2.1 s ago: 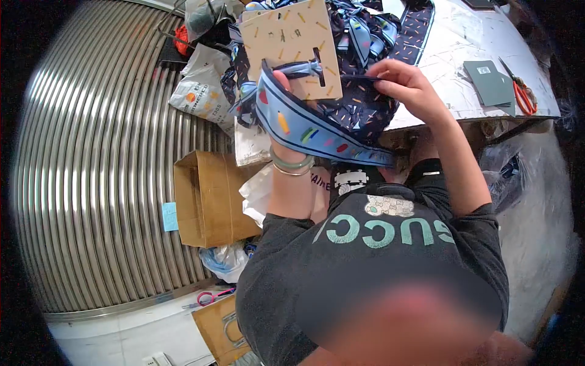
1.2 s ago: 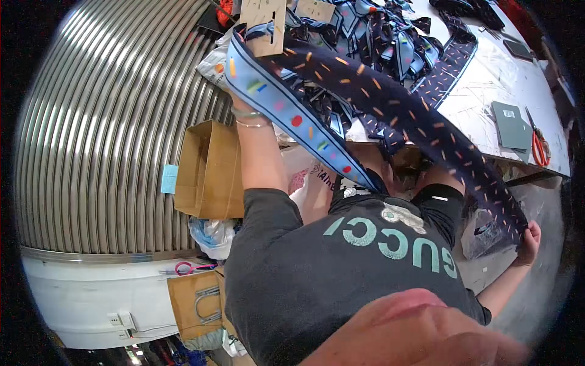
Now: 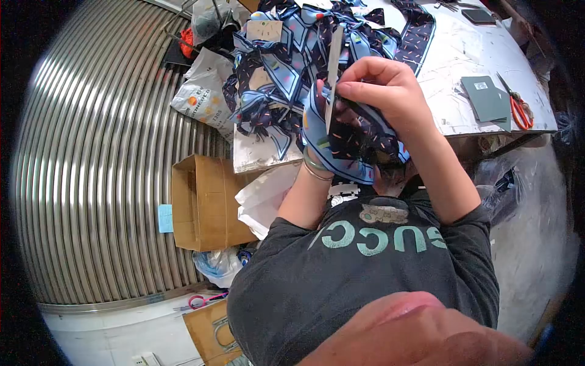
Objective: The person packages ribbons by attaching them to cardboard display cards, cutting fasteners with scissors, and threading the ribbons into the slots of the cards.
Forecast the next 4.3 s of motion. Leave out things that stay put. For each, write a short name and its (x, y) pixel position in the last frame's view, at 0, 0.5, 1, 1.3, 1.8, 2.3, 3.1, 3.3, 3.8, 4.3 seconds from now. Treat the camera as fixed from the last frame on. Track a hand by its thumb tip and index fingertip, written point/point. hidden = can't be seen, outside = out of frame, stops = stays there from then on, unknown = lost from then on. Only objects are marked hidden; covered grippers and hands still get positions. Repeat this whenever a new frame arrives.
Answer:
beige and green slotted display card: (334, 73) (337, 72) (349, 78) (350, 76) (304, 68) (386, 77) (398, 154) (393, 151) (376, 172) (382, 172)
blue and navy patterned ribbon: (352, 137) (354, 132) (342, 133) (342, 132) (330, 112) (366, 129) (380, 141) (376, 141) (368, 158) (373, 158)
left hand: (313, 84)/(332, 100) (321, 88)/(354, 81) (325, 88)/(346, 71) (335, 98)/(339, 83) (286, 102)/(280, 90) (352, 114)/(354, 92) (347, 134)/(369, 113) (364, 136)/(370, 123) (362, 142)/(362, 143) (361, 141)/(364, 144)
right hand: (347, 85)/(345, 85) (358, 85)/(351, 73) (372, 85)/(374, 35) (370, 88)/(365, 79) unknown

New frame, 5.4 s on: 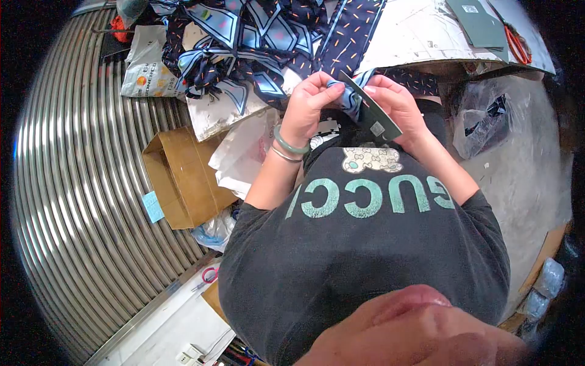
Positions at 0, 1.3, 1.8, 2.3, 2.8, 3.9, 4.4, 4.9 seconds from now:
beige and green slotted display card: (371, 110) (369, 120) (366, 117) (362, 125) (362, 133) (368, 103) (394, 39) (346, 37)
blue and navy patterned ribbon: (352, 95) (357, 100) (362, 95) (367, 103) (370, 116) (347, 93) (376, 69) (340, 70)
left hand: (338, 86)/(337, 86) (342, 86)/(344, 89) (345, 90)/(352, 92) (343, 96)/(349, 98) (342, 94)/(343, 96) (336, 61)/(345, 65) (354, 81)/(340, 17) (339, 50)/(331, 37)
right hand: (370, 87)/(368, 89) (371, 95)/(368, 89) (373, 88)/(368, 86) (372, 107)/(362, 101) (380, 131)/(361, 116) (386, 100)/(383, 85) (384, 45)/(375, 36) (361, 75)/(363, 61)

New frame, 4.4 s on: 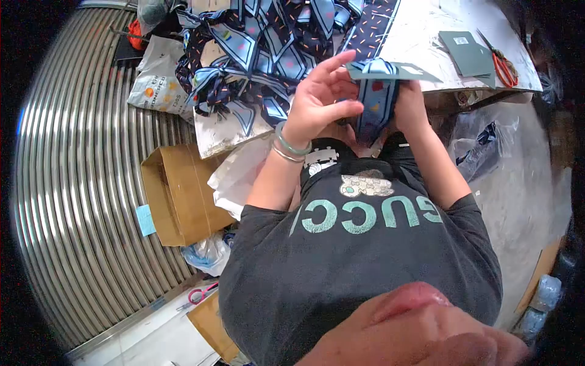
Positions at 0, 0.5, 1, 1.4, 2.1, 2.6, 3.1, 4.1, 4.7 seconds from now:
beige and green slotted display card: (391, 71) (351, 69) (286, 30) (157, 42) (349, 48) (361, 46) (356, 44) (365, 70) (369, 64)
blue and navy patterned ribbon: (375, 99) (344, 97) (324, 93) (292, 96) (357, 88) (365, 94) (363, 90) (372, 100) (352, 112)
left hand: (357, 106)/(349, 51) (344, 80)/(339, 67) (267, 50)/(268, 46) (151, 62)/(155, 67) (339, 62)/(335, 57) (346, 66)/(341, 61) (345, 64)/(336, 67) (357, 87)/(355, 79) (333, 79)/(331, 56)
right hand: (383, 77)/(375, 68) (362, 102)/(365, 91) (417, 154)/(408, 152) (468, 190)/(459, 185) (416, 66)/(417, 52) (362, 64)/(355, 69) (367, 63)/(361, 69) (367, 79)/(364, 68) (376, 31)/outside

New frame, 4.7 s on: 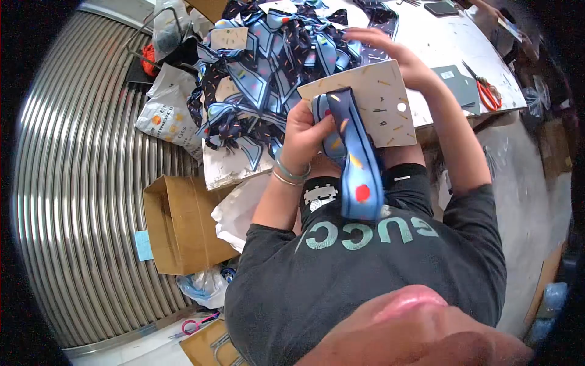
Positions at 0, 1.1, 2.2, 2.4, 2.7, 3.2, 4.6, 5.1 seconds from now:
beige and green slotted display card: (366, 105) (383, 161) (364, 157) (372, 138) (371, 131) (319, 69) (260, 67) (278, 67)
blue and navy patterned ribbon: (352, 146) (349, 162) (336, 146) (346, 139) (350, 133) (325, 112) (302, 123) (316, 113)
left hand: (337, 119)/(336, 99) (342, 150)/(353, 135) (326, 143)/(338, 121) (340, 133)/(347, 113) (346, 128)/(349, 108) (305, 98)/(304, 85) (269, 101)/(250, 85) (282, 100)/(266, 87)
right hand: (372, 76)/(354, 43) (352, 65)/(341, 51) (399, 55)/(390, 48) (382, 69)/(374, 51) (357, 106)/(347, 87) (348, 133)/(346, 123) (373, 129)/(342, 111) (364, 111)/(342, 94)

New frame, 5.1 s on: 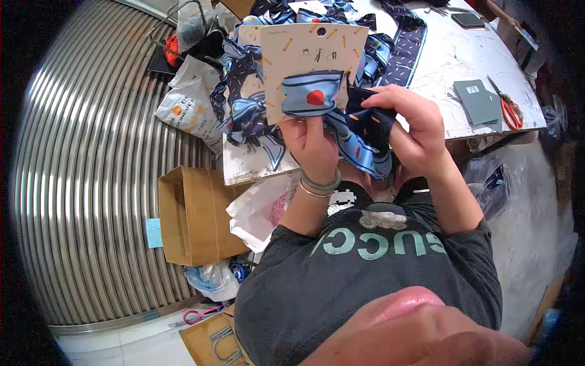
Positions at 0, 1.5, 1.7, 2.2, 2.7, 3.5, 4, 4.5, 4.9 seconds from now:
beige and green slotted display card: (311, 70) (281, 86) (244, 61) (272, 76) (287, 79) (275, 78) (289, 76) (308, 75) (283, 77)
blue and navy patterned ribbon: (347, 121) (321, 120) (284, 102) (299, 101) (308, 103) (301, 99) (310, 98) (322, 107) (298, 103)
left hand: (313, 104)/(297, 89) (279, 118)/(261, 89) (250, 108)/(232, 80) (262, 111)/(269, 89) (297, 111)/(270, 96) (287, 108)/(275, 92) (296, 104)/(288, 92) (286, 103)/(301, 87) (259, 114)/(268, 91)
right hand: (395, 124)/(375, 105) (437, 16)/(425, 3) (446, 19)/outside (348, 76)/(347, 70) (329, 87)/(325, 83) (340, 83)/(331, 82) (347, 80)/(338, 78) (338, 108)/(324, 87) (375, 75)/(371, 65)

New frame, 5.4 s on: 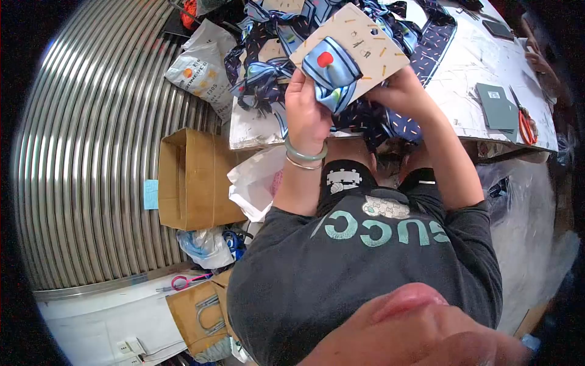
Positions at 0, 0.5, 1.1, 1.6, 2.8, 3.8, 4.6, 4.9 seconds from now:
beige and green slotted display card: (350, 55) (349, 51) (343, 45) (334, 52) (343, 55) (359, 63) (375, 68) (373, 72)
blue and navy patterned ribbon: (334, 78) (338, 74) (342, 71) (338, 74) (342, 77) (349, 80) (361, 83) (360, 90)
left hand: (311, 69)/(319, 54) (317, 66)/(324, 55) (327, 71)/(326, 65) (318, 71)/(321, 67) (308, 67)/(321, 55) (322, 72)/(338, 60) (340, 79)/(348, 64) (343, 91)/(337, 73)
right hand: (364, 89)/(355, 68) (366, 81)/(363, 65) (354, 83)/(358, 83) (361, 83)/(365, 83) (384, 105)/(380, 88) (374, 97)/(364, 95) (391, 96)/(377, 92) (384, 100)/(371, 91)

